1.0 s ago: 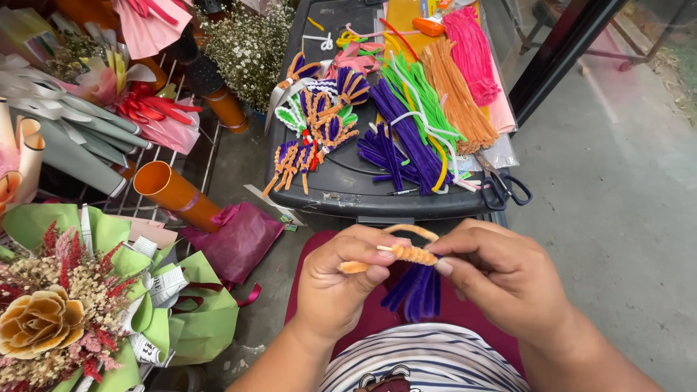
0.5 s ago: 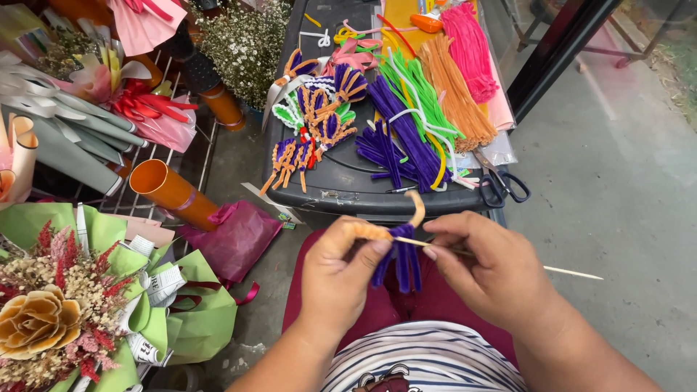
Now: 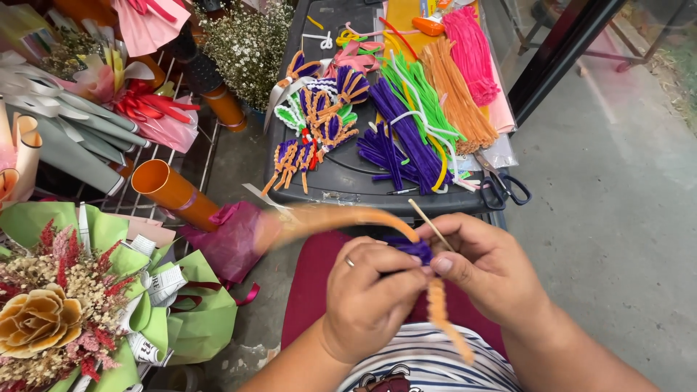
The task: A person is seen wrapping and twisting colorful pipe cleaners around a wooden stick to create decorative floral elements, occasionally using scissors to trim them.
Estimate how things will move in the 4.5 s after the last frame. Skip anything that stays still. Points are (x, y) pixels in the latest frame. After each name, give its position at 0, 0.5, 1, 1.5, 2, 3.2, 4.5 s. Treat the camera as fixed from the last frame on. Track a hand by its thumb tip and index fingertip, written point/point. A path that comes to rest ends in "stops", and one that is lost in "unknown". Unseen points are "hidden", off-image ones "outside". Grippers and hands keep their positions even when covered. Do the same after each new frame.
thin wooden skewer: (449, 246) (468, 251) (512, 234) (470, 257) (454, 248) (480, 257) (469, 267)
orange pipe cleaner with purple fringe: (412, 252) (401, 277) (391, 251) (408, 228) (411, 222) (417, 229) (417, 250)
left hand: (420, 280)/(428, 279) (404, 249)/(412, 243) (379, 230)/(380, 226) (396, 251)/(395, 241) (402, 249)/(401, 242) (417, 257)/(427, 253) (396, 243)/(403, 244)
right hand: (435, 259)/(418, 238) (417, 262)/(408, 248) (432, 239)/(416, 221) (426, 239)/(405, 215) (425, 238)/(412, 219) (434, 243)/(421, 232) (438, 269)/(427, 264)

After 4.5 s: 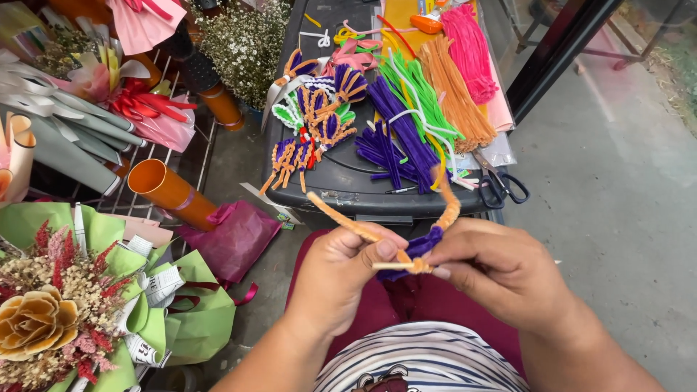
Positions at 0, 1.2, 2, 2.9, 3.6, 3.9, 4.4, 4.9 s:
thin wooden skewer: (468, 267) (493, 256) (542, 256) (496, 268) (471, 262) (460, 263) (445, 161) (390, 118)
orange pipe cleaner with purple fringe: (416, 249) (427, 228) (434, 231) (419, 260) (403, 263) (400, 266) (313, 221) (344, 230)
left hand: (395, 243)/(402, 244) (412, 269)/(424, 259) (403, 256)/(408, 248) (393, 262)/(401, 260) (395, 243)/(399, 240) (410, 247)/(404, 232) (289, 212)/(298, 203) (322, 216)/(329, 208)
right hand: (437, 269)/(426, 264) (449, 244)/(439, 236) (456, 254)/(434, 243) (435, 261)/(419, 260) (422, 252)/(431, 242) (417, 249)/(417, 243) (438, 192)/(429, 199) (410, 180)/(399, 149)

